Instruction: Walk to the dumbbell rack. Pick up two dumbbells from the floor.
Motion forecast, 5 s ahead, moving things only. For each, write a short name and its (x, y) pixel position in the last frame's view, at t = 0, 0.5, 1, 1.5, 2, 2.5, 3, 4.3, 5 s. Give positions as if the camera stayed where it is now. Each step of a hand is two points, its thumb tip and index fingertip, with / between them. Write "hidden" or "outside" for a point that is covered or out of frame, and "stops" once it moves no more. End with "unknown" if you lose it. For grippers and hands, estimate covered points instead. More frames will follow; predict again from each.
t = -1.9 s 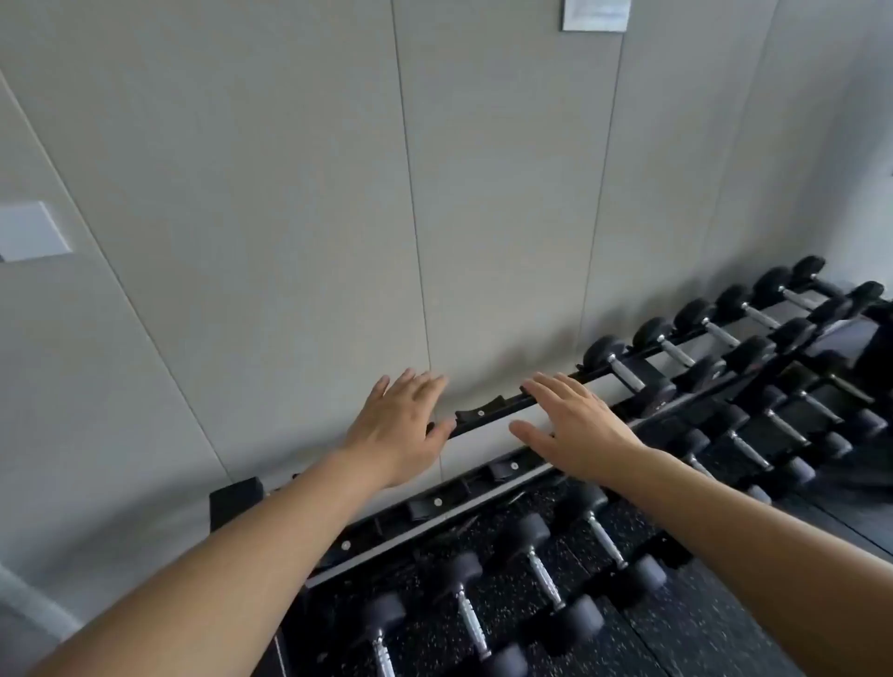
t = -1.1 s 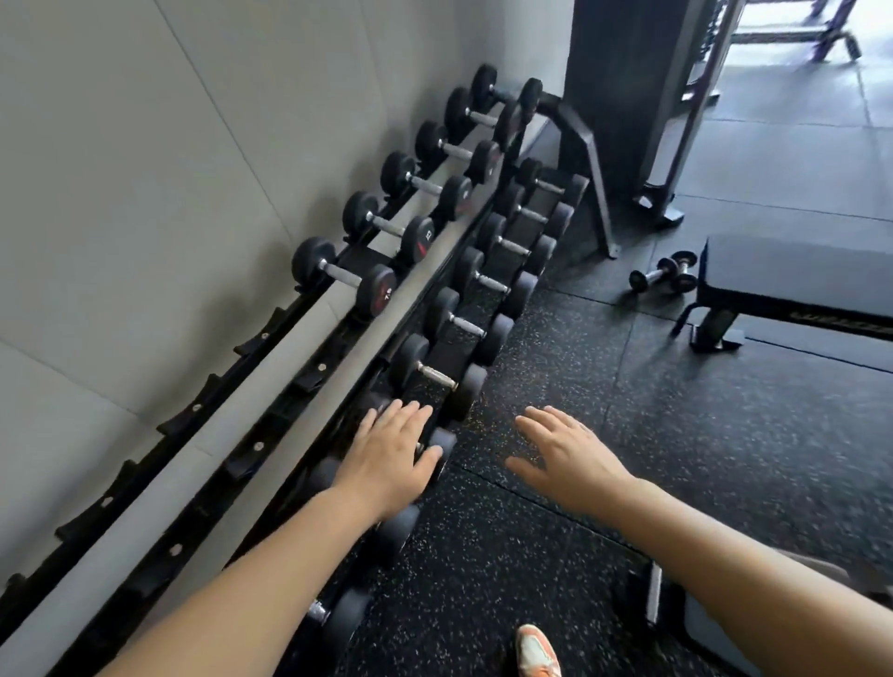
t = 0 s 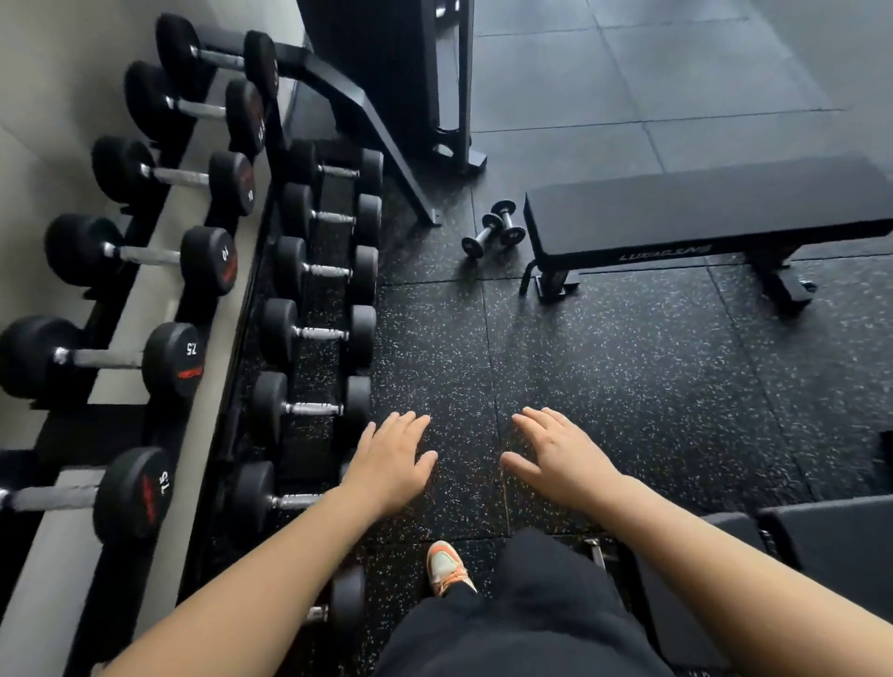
left hand: (432, 448)/(424, 411) (458, 314)/(451, 293) (483, 223)/(475, 213) (467, 141)/(466, 137) (479, 104)/(478, 104) (499, 113)/(497, 115) (495, 188)/(492, 190) (481, 231)/(477, 234) (483, 218)/(481, 220)
right hand: (502, 453)/(516, 412) (516, 313)/(528, 292) (527, 219)/(536, 210) (499, 149)/(511, 147) (502, 108)/(510, 109) (518, 114)/(523, 118) (510, 188)/(517, 192) (500, 219)/(509, 225) (504, 211)/(508, 219)

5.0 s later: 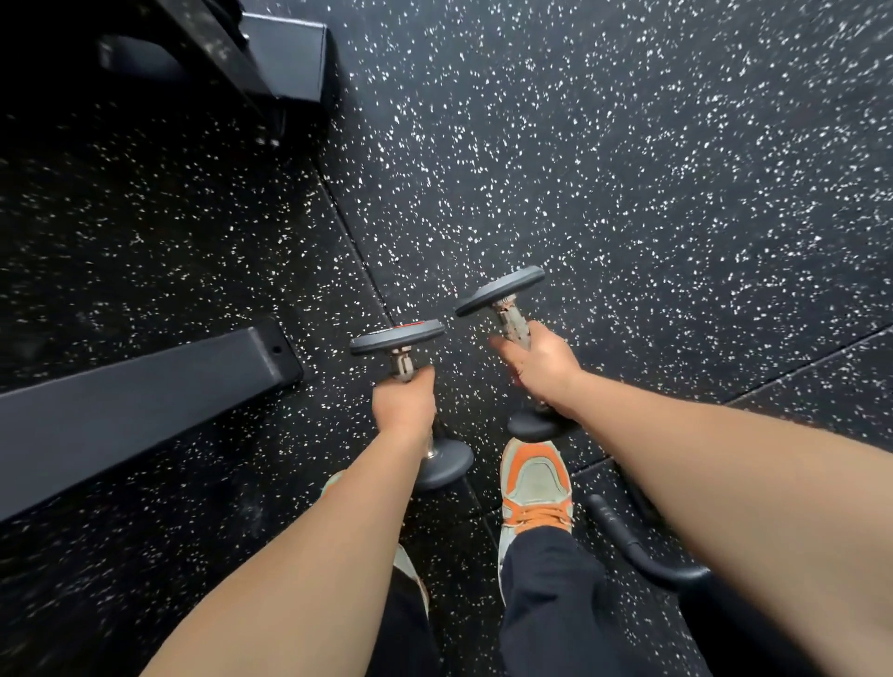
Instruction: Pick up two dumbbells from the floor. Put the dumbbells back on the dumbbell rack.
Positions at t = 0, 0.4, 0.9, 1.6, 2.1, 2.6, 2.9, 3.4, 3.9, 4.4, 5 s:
small thin-headed black dumbbell: (522, 352) (581, 372) hidden hidden hidden hidden hidden hidden hidden hidden hidden
right hand: (493, 333)/(510, 345) (531, 335)/(551, 358) unknown

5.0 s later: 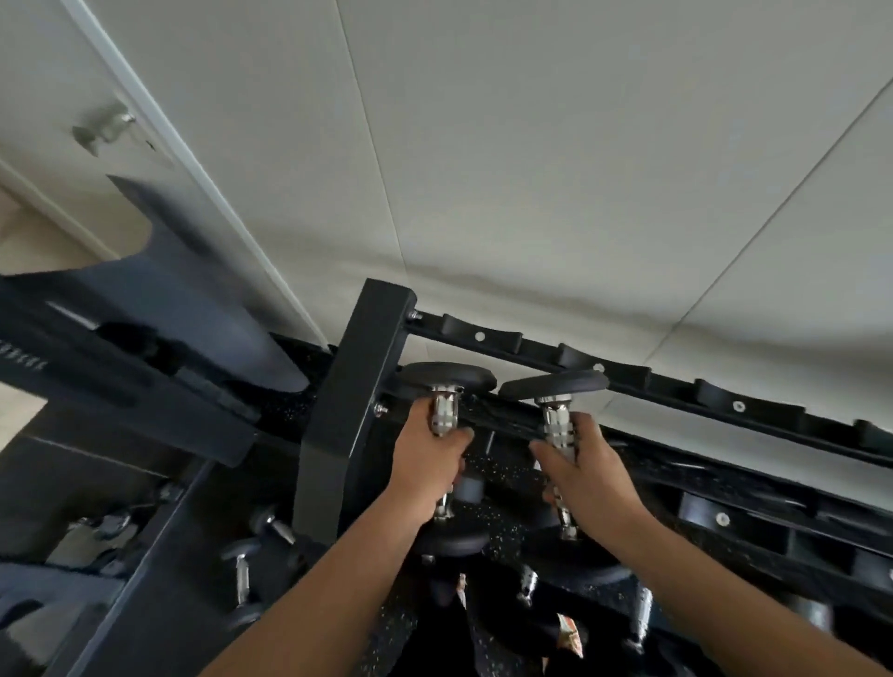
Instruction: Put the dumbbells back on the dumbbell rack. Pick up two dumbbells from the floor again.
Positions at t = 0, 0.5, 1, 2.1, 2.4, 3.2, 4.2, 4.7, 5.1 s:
small thin-headed black dumbbell: (445, 458) (473, 393) (465, 388) (464, 391) (464, 391) (464, 375) (470, 368) stops
small thin-headed black dumbbell: (562, 470) (555, 393) (579, 408) (586, 392) (584, 393) (561, 395) hidden hidden hidden
left hand: (468, 432)/(456, 410) (489, 370)/(484, 353) (485, 363)/(478, 348) (481, 371)/(470, 349) (482, 373)/(470, 347) (469, 367)/(456, 341) outside outside (116, 663)/(111, 636)
right hand: (533, 443)/(548, 430) (552, 399)/(570, 394) (575, 412)/(595, 407) (581, 394)/(605, 392) (579, 391)/(604, 395) (543, 388)/(596, 370) outside/(182, 602) outside/(90, 673) (147, 628)/(162, 581)

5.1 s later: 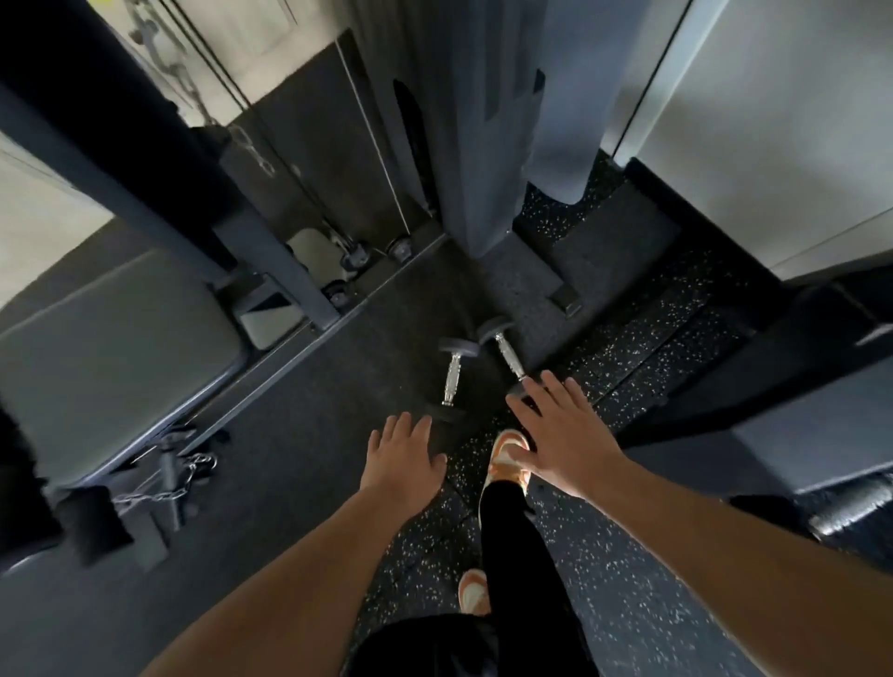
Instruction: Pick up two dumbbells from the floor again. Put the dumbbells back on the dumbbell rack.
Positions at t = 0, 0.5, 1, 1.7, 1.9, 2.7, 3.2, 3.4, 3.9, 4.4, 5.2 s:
thicker black dumbbell with chrome handle: (452, 378) (452, 378) (454, 377) (450, 379) (445, 379) (442, 341) (462, 334) (484, 376) outside hidden hidden
thicker black dumbbell with chrome handle: (511, 357) (511, 357) (505, 353) (507, 358) (503, 364) (527, 327) (629, 361) (697, 459) outside hidden hidden
left hand: (441, 449)/(424, 409) (464, 381)/(458, 353) (466, 365)/(453, 359) (459, 360)/(454, 364) (454, 357)/(450, 362) (456, 309)/(449, 317) (494, 281)/(478, 289) (533, 320)/(513, 326) outside unknown
right hand: (503, 441)/(510, 386) (498, 376)/(500, 348) (487, 352)/(505, 339) (491, 347)/(501, 344) (489, 353)/(497, 347) (505, 302)/(521, 303) (608, 309)/(626, 311) (681, 386)/(699, 393) outside unknown

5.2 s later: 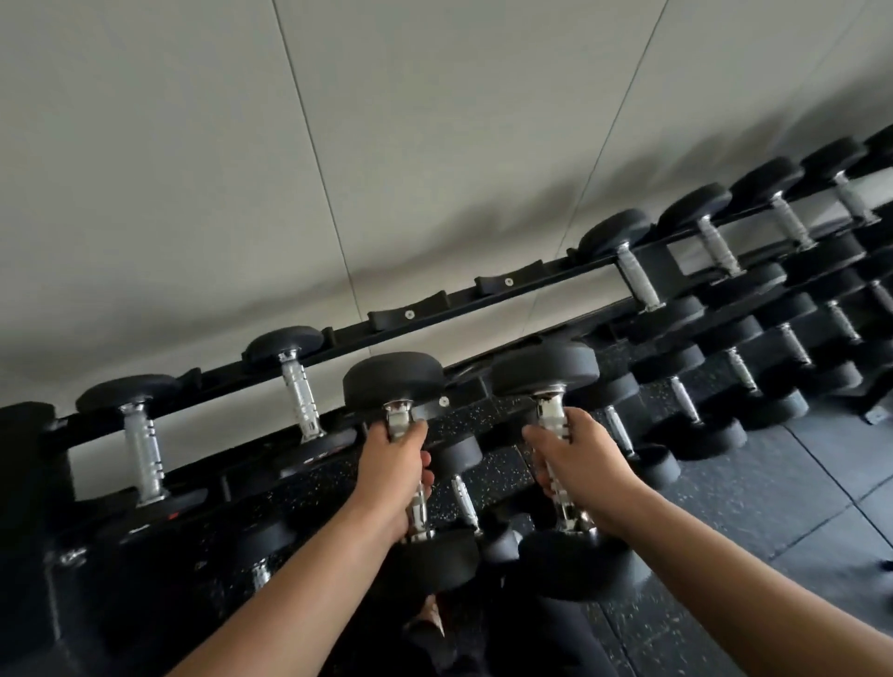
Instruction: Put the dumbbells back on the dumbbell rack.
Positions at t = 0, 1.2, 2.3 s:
thicker black dumbbell with chrome handle: (409, 473) (437, 353) (432, 350)
thicker black dumbbell with chrome handle: (561, 465) (570, 314) (540, 314)
left hand: (421, 421)/(417, 423) (435, 323)/(427, 326) (433, 331)/(410, 320)
right hand: (525, 428)/(537, 431) (545, 301)/(550, 306) (517, 297)/(524, 301)

